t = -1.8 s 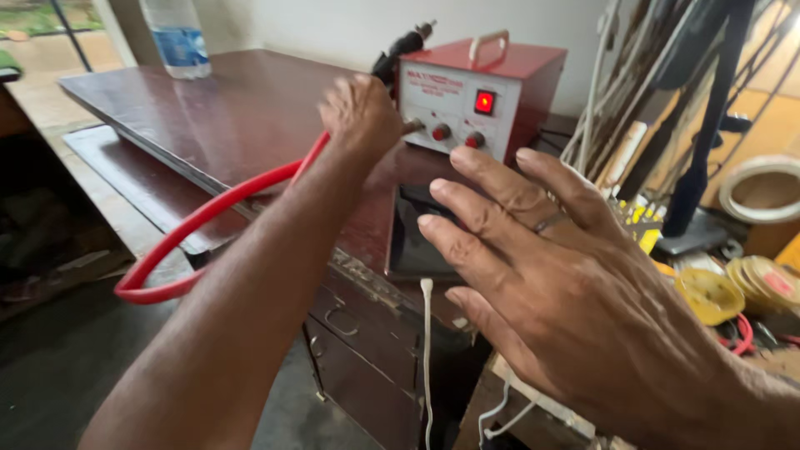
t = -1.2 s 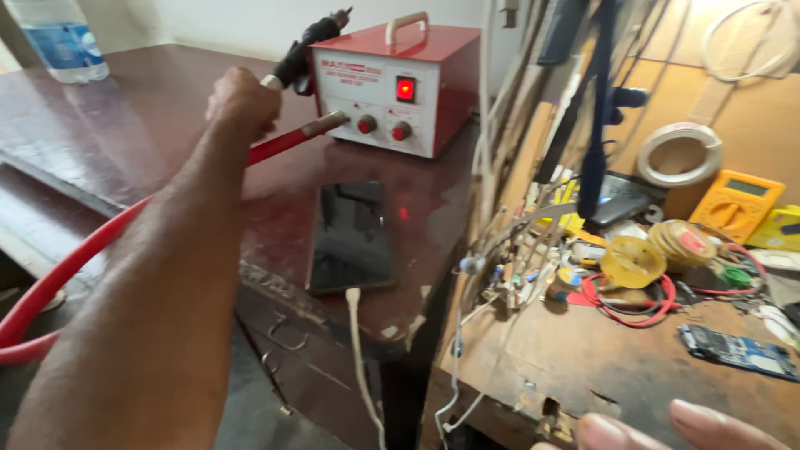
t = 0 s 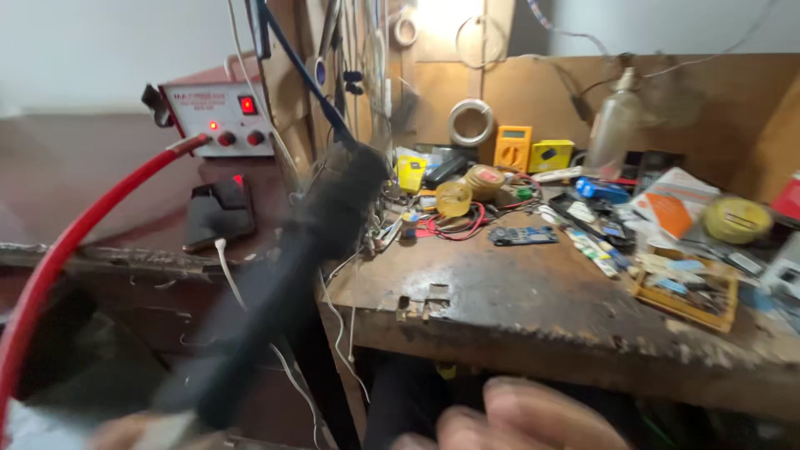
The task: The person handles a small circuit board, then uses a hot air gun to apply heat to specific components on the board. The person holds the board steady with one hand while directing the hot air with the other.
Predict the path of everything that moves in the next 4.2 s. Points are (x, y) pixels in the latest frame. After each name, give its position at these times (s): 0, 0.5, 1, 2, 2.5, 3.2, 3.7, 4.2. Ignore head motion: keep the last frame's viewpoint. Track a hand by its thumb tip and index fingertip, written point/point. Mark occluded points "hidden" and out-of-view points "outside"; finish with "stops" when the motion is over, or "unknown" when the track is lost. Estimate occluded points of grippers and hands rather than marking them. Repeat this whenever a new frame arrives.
hot air gun with red hose: hidden (424, 228) (395, 101) (329, 109) (313, 110) (323, 117) stops
blue-handled brush tool: hidden (591, 265) (591, 265) (498, 230) (509, 209) (413, 209) (411, 199) (402, 197)
right hand: (427, 434)/(420, 392) (396, 281)/(370, 195) (374, 123)/(363, 52) (480, 220)/(497, 216) (469, 186)/(482, 183) (400, 196)/(409, 189) (402, 192)/(408, 185) (395, 194)/(399, 184)

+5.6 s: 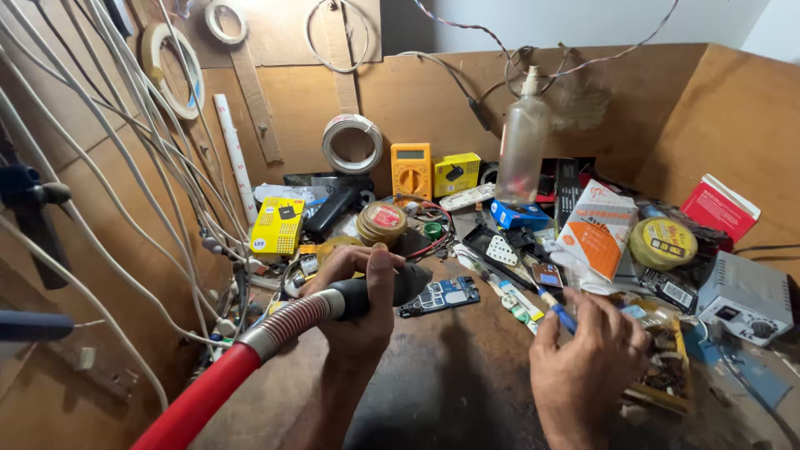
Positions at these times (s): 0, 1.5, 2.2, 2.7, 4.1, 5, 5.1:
hot air gun with red hose: (372, 291) (382, 284) (391, 228) (404, 235) (416, 241) (427, 230) (409, 229)
blue-handled brush tool: (559, 311) (577, 331) (577, 331) (577, 331) hidden hidden hidden
left hand: (383, 248)/(386, 271) (409, 232)/(406, 272) (416, 178)/(419, 216) (422, 180)/(424, 213) (437, 191)/(433, 230) (451, 183)/(444, 224) (444, 184)/(439, 224)
right hand: (554, 313)/(568, 295) (499, 317)/(483, 297) (512, 271)/(513, 252) (510, 271)/(513, 255) (520, 278)/(522, 265) stops

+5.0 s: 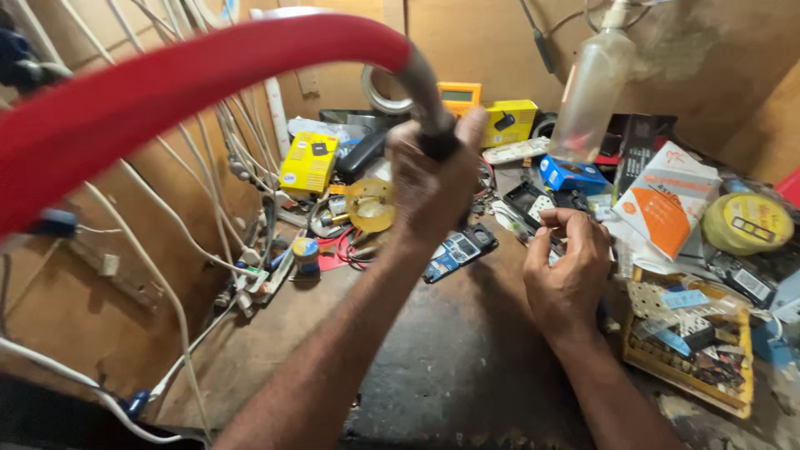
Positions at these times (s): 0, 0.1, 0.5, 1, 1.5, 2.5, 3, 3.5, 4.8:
hot air gun with red hose: (445, 162) (426, 159) (442, 173) (443, 162) (440, 175) (459, 171) (436, 161) (457, 162) (444, 152)
left hand: (477, 112)/(464, 157) (469, 113)/(458, 158) (480, 119)/(472, 163) (478, 111)/(470, 157) (473, 115)/(468, 163) (487, 113)/(478, 159) (483, 108)/(475, 158) (495, 111)/(486, 160) (487, 105)/(478, 154)

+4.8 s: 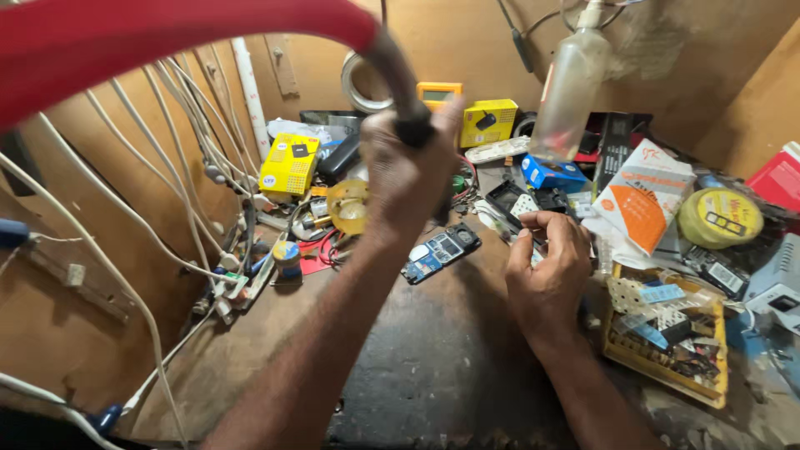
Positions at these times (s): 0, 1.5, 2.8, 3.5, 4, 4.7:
hot air gun with red hose: (424, 153) (421, 151) (420, 157) (437, 171) (418, 156) (446, 166)

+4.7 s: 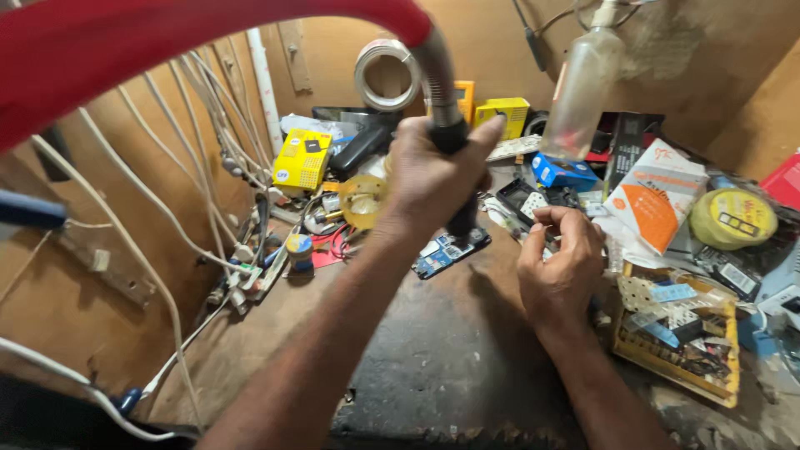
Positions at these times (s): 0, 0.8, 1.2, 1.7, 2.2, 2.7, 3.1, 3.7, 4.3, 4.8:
hot air gun with red hose: (454, 162) (429, 147) (452, 163) (445, 145) (435, 150) (430, 159) (416, 147) (403, 144) (402, 142) (428, 156)
left hand: (483, 112)/(474, 152) (473, 101)/(471, 137) (479, 117)/(477, 152) (478, 113)/(475, 148) (466, 105)/(467, 143) (451, 111)/(455, 143) (452, 105)/(453, 142) (442, 94)/(444, 135) (442, 100)/(444, 136) (456, 105)/(452, 145)

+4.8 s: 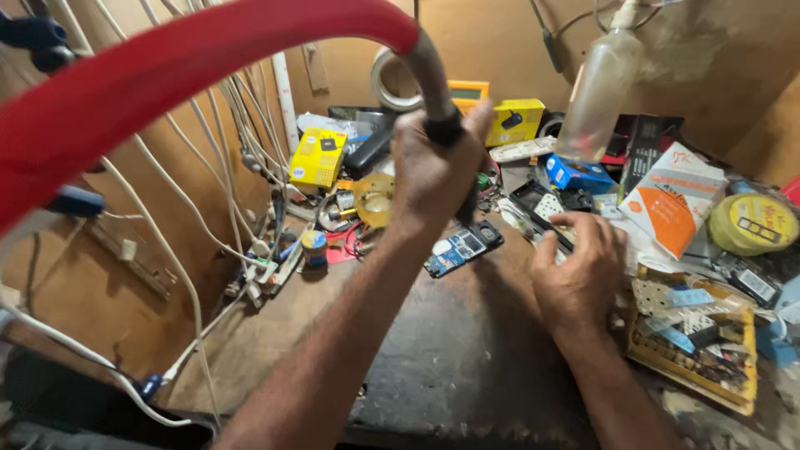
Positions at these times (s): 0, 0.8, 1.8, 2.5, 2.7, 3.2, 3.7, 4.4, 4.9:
hot air gun with red hose: (451, 153) (465, 155) (447, 142) (456, 154) (458, 165) (467, 167) (463, 166) (450, 154) (446, 148)
left hand: (482, 101)/(477, 143) (495, 105)/(487, 143) (488, 99)/(481, 133) (491, 108)/(486, 148) (492, 112)/(485, 153) (497, 119)/(492, 156) (492, 111)/(485, 151) (494, 115)/(487, 152) (493, 105)/(487, 143)

